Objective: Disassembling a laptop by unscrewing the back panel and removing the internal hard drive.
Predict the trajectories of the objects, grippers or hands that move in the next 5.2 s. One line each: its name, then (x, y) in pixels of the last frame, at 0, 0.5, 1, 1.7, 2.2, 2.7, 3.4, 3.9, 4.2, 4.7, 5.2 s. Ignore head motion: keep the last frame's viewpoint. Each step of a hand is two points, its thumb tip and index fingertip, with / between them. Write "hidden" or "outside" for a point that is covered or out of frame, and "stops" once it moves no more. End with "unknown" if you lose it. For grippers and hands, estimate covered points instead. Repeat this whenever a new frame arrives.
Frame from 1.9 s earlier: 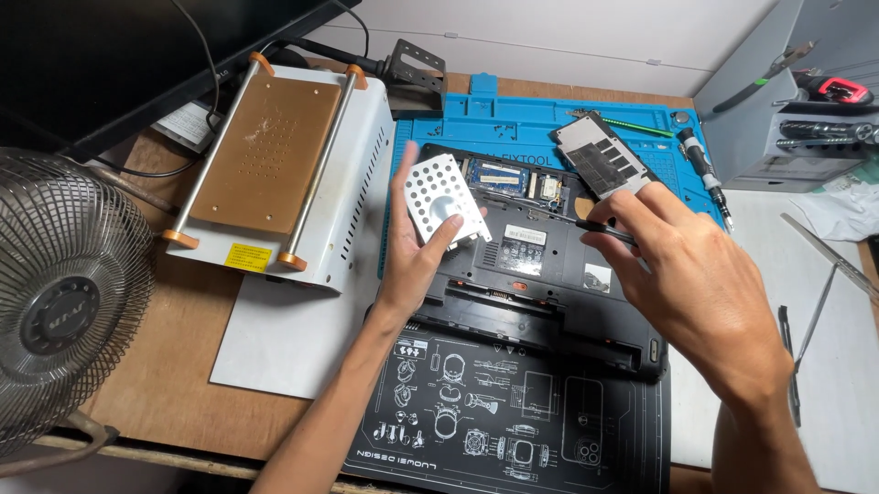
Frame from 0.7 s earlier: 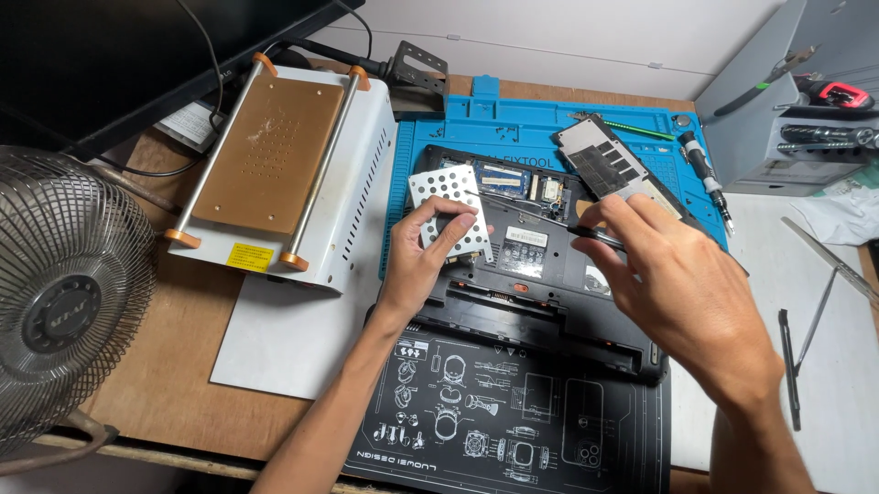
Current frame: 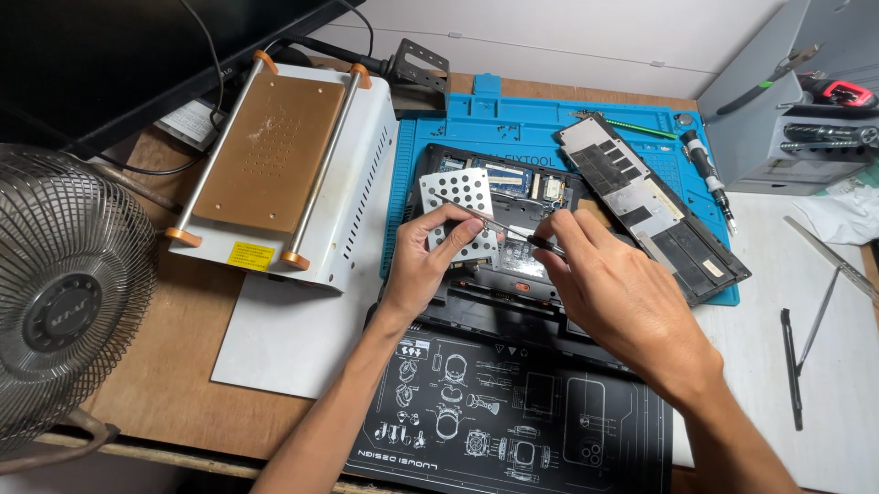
black-handled long screwdriver: (538, 242) (540, 240) (561, 222) (565, 222) (551, 228) (545, 232) (543, 236) stops
perforated metal drive caddy: (459, 215) (462, 217) (461, 216) (451, 210) (445, 204) stops
hard drive with green circuit board: (459, 222) (462, 224) (461, 224) (451, 218) (442, 211) stops
left hand: (479, 224)/(486, 227) (481, 226)/(490, 230) (473, 218)/(456, 168) (454, 206)/(440, 165) (446, 204)/(437, 167) (447, 205)/(435, 162) stops
right hand: (541, 260)/(551, 248) (544, 258)/(555, 248) (560, 243)/(573, 222) (574, 247)/(588, 229) (560, 252)/(564, 230) (557, 256)/(558, 232) (555, 261)/(554, 235) (555, 262)/(549, 238) (559, 260)/(559, 254) (554, 262)/(578, 272) (555, 271)/(570, 247)

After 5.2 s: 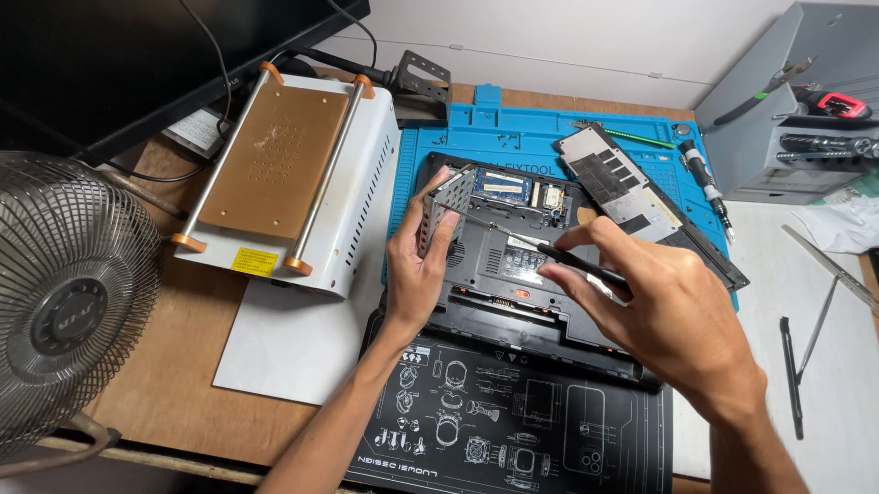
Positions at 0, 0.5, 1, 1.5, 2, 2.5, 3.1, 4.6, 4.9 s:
black-handled long screwdriver: (545, 248) (545, 249) (543, 250) (545, 252) (546, 252) (550, 251) (550, 255) (572, 246) (573, 244)
hard drive with green circuit board: (445, 215) (443, 214) (444, 215) (447, 218) (447, 220) (451, 223) (452, 222) (456, 228) (457, 229)
left hand: (452, 217)/(439, 174) (450, 216)/(437, 172) (450, 217)/(438, 172) (452, 218)/(440, 175) (453, 221)/(443, 177) (458, 224)/(443, 179) (458, 224)/(444, 180) (459, 219)/(464, 208) (458, 219)/(459, 215)
right hand: (553, 278)/(567, 255) (555, 279)/(587, 262) (563, 265)/(587, 278) (556, 277)/(573, 266) (569, 278)/(584, 260) (563, 275)/(593, 267) (565, 271)/(600, 277) (583, 266)/(600, 241) (582, 266)/(601, 244)

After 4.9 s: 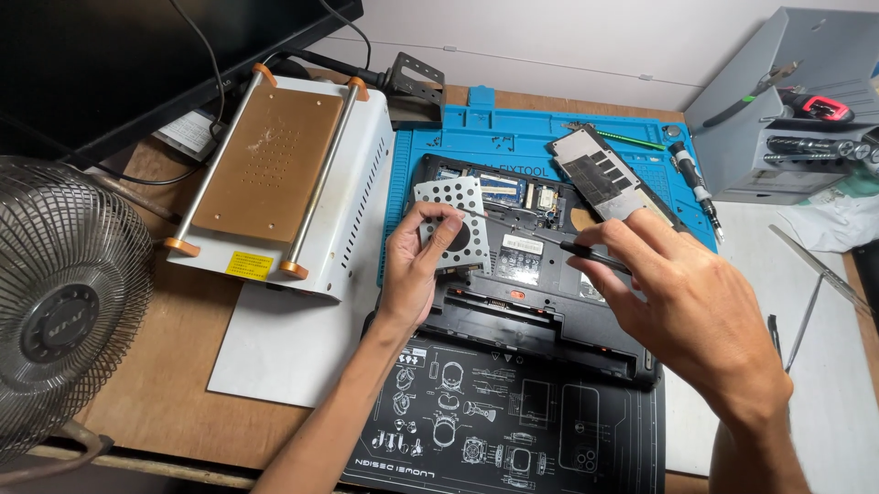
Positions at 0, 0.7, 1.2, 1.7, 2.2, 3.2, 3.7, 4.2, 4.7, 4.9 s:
black-handled long screwdriver: (570, 247) (527, 256) (528, 254) (540, 241) (537, 242) (522, 240) (525, 239) (526, 237) (575, 199) (567, 197)
perforated metal drive caddy: (453, 224) (472, 235) (476, 238) (476, 238) (476, 237) (500, 241) (499, 242) (501, 239) (523, 207) (531, 216)
hard drive with green circuit board: (455, 232) (472, 243) (476, 246) (475, 246) (476, 245) (502, 248) (501, 248) (502, 246) (473, 236) (473, 237)
left hand: (456, 222)/(457, 218) (480, 238)/(484, 235) (483, 241)/(491, 234) (468, 229)/(465, 183) (467, 228)/(446, 174) (439, 226)/(487, 190) (433, 227)/(487, 190) (438, 228)/(504, 203) (453, 226)/(459, 208) (448, 231)/(447, 213)
right hand: (579, 269)/(598, 247) (535, 271)/(557, 269) (536, 268)/(560, 270) (551, 251)/(572, 267) (540, 255)/(573, 267) (485, 285)/(534, 272) (489, 281)/(537, 268) (492, 277)/(538, 262) (542, 230)/(556, 234) (561, 206)/(534, 219)

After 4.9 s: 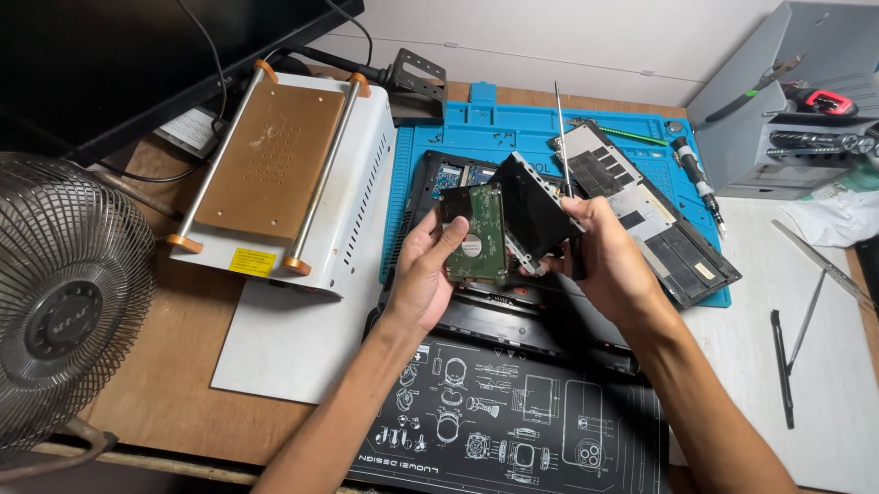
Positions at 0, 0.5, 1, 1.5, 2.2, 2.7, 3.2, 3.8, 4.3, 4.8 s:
black-handled long screwdriver: (569, 192) (552, 203) (549, 204) (540, 202) (550, 211) (652, 226) (871, 297) outside outside outside
perforated metal drive caddy: (533, 211) (525, 231) (528, 235) (525, 241) (520, 240) (592, 266) (792, 352) (803, 296) (827, 294) (852, 306)
hard drive with green circuit board: (474, 233) (483, 238) (484, 244) (482, 243) (472, 238) (537, 256) (735, 332) (774, 283) (799, 272) (824, 282)
left hand: (449, 227)/(448, 209) (464, 219)/(459, 202) (469, 224)/(462, 204) (465, 221)/(458, 199) (462, 214)/(443, 190) (533, 233)/(521, 212) (738, 304)/(709, 282) (766, 280)/(739, 251) (786, 268)/(766, 220) (807, 287)/(808, 242)
right hand: (562, 200)/(535, 214) (540, 191)/(519, 218) (534, 183)/(512, 215) (533, 187)/(500, 220) (494, 242)/(520, 237) (597, 265)/(637, 265) (797, 306)/(857, 317) (848, 329)/outside (869, 362)/outside (865, 371)/outside

